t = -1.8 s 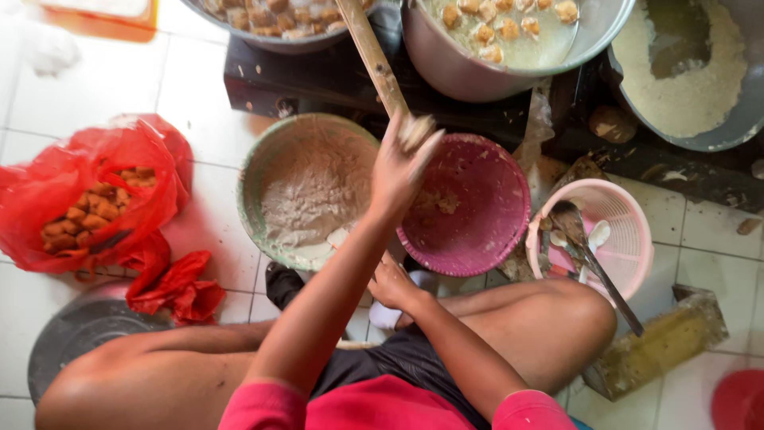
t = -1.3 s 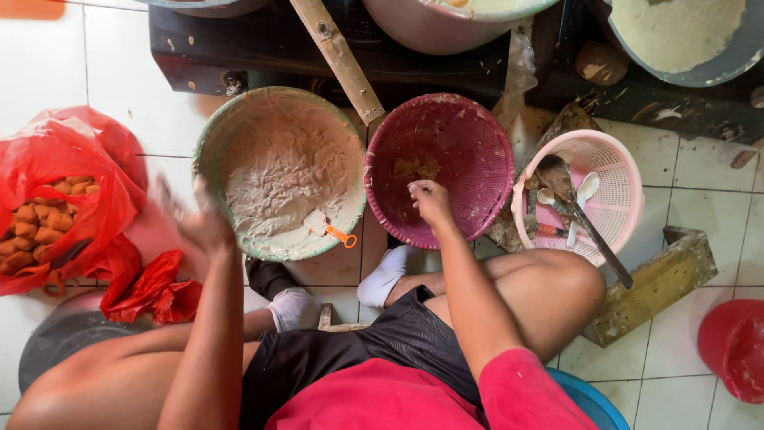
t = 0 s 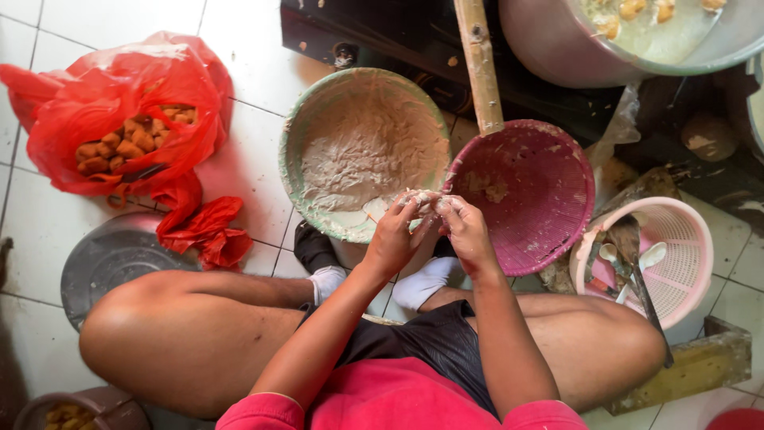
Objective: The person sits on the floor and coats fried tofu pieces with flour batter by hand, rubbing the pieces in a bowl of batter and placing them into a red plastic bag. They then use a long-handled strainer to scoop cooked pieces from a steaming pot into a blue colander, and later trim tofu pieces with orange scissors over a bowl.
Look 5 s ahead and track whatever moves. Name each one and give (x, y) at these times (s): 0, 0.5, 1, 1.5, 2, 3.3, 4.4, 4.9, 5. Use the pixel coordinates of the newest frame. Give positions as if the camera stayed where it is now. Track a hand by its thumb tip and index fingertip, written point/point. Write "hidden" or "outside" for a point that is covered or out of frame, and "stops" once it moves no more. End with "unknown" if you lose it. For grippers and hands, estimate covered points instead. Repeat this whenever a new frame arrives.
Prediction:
orange-handled spatula: (377, 211) (379, 211) (381, 210) (382, 210) (362, 231) (433, 202) (392, 224) stops
batter-coated tofu piece: (426, 203) (389, 214) (359, 216) (288, 225) (297, 226) (394, 202) hidden hidden hidden
left hand: (434, 218)/(434, 196) (389, 222)/(381, 204) (373, 213)/(367, 212) (294, 211)/(288, 212) (300, 218)/(297, 220) (394, 213)/(392, 186) (531, 87)/(510, 7) (297, 196)/(269, 177) (308, 205)/(280, 183)
right hand: (440, 205)/(430, 204) (394, 217)/(391, 217) (386, 223)/(394, 222) (401, 213)/(400, 211) (385, 246)/(377, 238) (456, 222)/(458, 204) (429, 243)/(432, 219) (480, 204)/(504, 189) (478, 207)/(502, 182)

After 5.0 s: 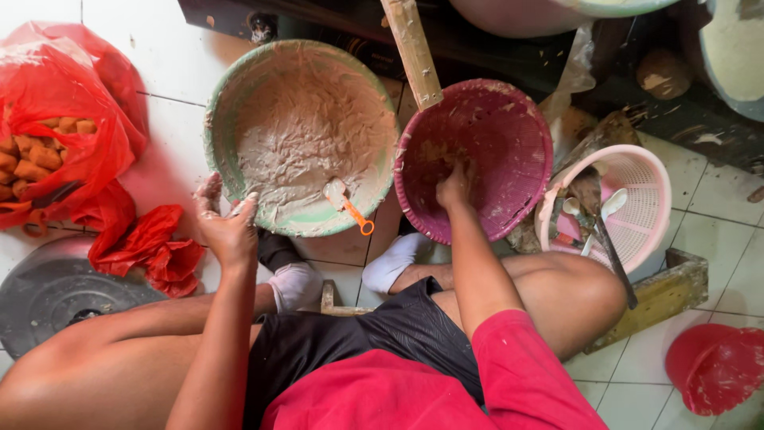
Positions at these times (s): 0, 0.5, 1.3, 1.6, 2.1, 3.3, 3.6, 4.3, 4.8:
orange-handled spatula: (349, 207) (349, 207) (350, 201) (337, 188) (307, 214) (342, 187) (360, 185) stops
batter-coated tofu piece: hidden (461, 164) (245, 199) (236, 223) (246, 211) (296, 179) (309, 190) (284, 185) (357, 219)
left hand: (254, 199)/(218, 179) (329, 212)/(322, 191) (252, 198)/(249, 189) (240, 206)/(232, 212) (254, 204)/(246, 204) (307, 183)/(299, 163) (306, 201)/(305, 167) (297, 193)/(274, 164) (352, 227)/(317, 164)
right hand: (440, 173)/(462, 142) (450, 163)/(462, 158) (364, 225)/(361, 201) (350, 191)/(352, 187) (328, 226)/(316, 215) (365, 205)/(361, 198) (378, 197)/(377, 186) (368, 200)/(371, 189) (357, 236)/(359, 210)

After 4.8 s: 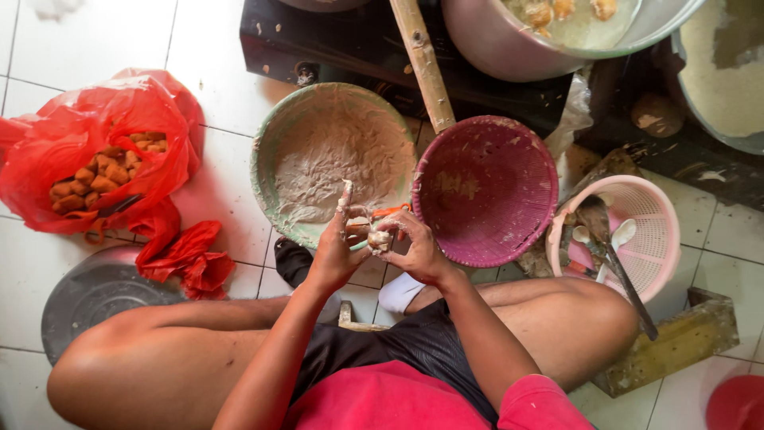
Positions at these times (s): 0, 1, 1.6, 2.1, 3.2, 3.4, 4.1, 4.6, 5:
red plastic bag of fried tofu: (101, 155) (101, 155) (101, 155) (101, 155) (133, 130) (173, 123) (204, 134) (209, 154) (207, 160)
low wooden stool: (352, 321) (352, 321) (352, 321) (352, 321) (352, 321) (352, 321) (352, 321) (363, 344) (363, 349)
left hand: (374, 247)/(346, 188) (289, 219)/(269, 214) (198, 216)/(184, 190) (53, 221)/(44, 200) (236, 161)/(244, 161) (277, 168)/(280, 163) (192, 163)/(200, 155) (224, 189)/(203, 172) (226, 195)/(217, 187)
right hand: (378, 254)/(381, 230) (462, 178)/(465, 165) (437, 209)/(447, 195) (456, 173)/(463, 157) (460, 197)/(468, 174) (456, 196)/(463, 174) (407, 227)/(404, 204) (391, 355)/(376, 354) (409, 361)/(386, 361)

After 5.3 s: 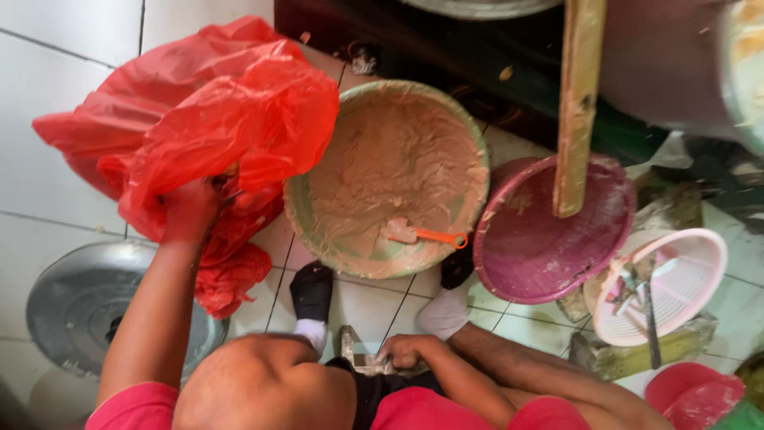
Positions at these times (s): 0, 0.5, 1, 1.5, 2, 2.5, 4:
red plastic bag of fried tofu: (203, 131) (198, 170) (194, 191) (192, 157) (201, 137) (189, 144) (311, 273)
low wooden stool: (364, 356) (380, 375) (400, 352) (389, 353) (360, 381) hidden hidden
left hand: (226, 176)/(225, 165) (211, 184)/(213, 176) (164, 184)/(153, 175) (227, 209)/(223, 198) (232, 182)/(228, 163) (190, 206)/(176, 189) (350, 276)/(347, 261)
right hand: (390, 370)/(371, 368) (377, 345)/(367, 334) (385, 314)/(383, 299) (402, 337)/(400, 325) (391, 384)/(385, 376) (337, 293)/(330, 281) (398, 282)/(399, 273)

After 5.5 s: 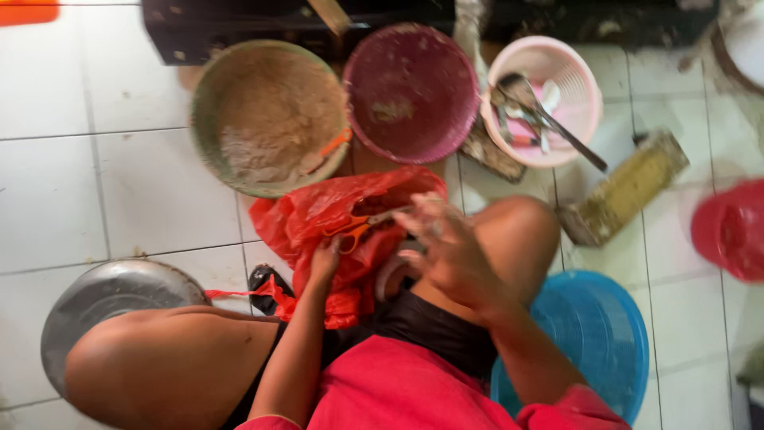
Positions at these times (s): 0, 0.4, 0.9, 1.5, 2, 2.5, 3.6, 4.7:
red plastic bag of fried tofu: (340, 233) (330, 233) (326, 231) (326, 230) (335, 233) (316, 238) stops
blue plastic colander: (573, 352) (573, 352) (580, 373) (587, 373) (612, 351) (698, 293) outside (76, 184)
dark green basin: hidden hidden hidden hidden (507, 333) (595, 308) (14, 187) (126, 194)
long wooden-handled strainer: (330, 14) (330, 14) (330, 14) (330, 14) (330, 14) (330, 14) (330, 14) outside
left hand: (343, 223)/(344, 223) (333, 246)/(321, 245) (332, 249)/(324, 246) (328, 245)/(323, 245) (334, 237)/(327, 245) (363, 222)/(340, 216) outside (137, 275)/(141, 268)
right hand: (412, 254)/(413, 217) (631, 422)/outside outside/(534, 426) (505, 407)/(500, 390) (565, 407)/(577, 396) (638, 364)/(653, 350) (162, 150)/(167, 143) (321, 4)/outside

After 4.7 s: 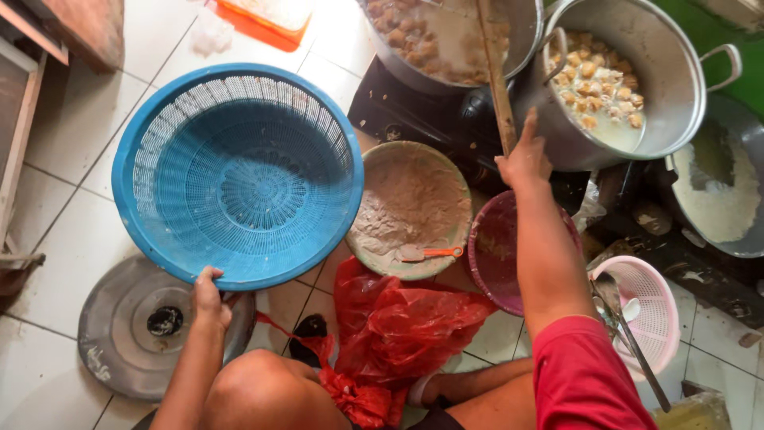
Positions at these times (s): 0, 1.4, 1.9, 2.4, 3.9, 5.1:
blue plastic colander: (239, 176) (242, 173) (242, 173) (242, 173) (206, 158) (212, 161)
dark green basin: (257, 197) (240, 189) stops
metal pot lid with black knob: (164, 325) (95, 361) (384, 329) (705, 292) (622, 339) (622, 339)
long wooden-handled strainer: (497, 72) (496, 153) (633, 239) (633, 239) (436, 40) (484, 37)
left hand: (220, 266)/(224, 261) (103, 358)/(50, 360) unknown
right hand: (500, 156)/(534, 106) (485, 183)/(513, 146) (619, 319)/(610, 291) outside (453, 151)/(476, 110) (468, 96)/(449, 93)

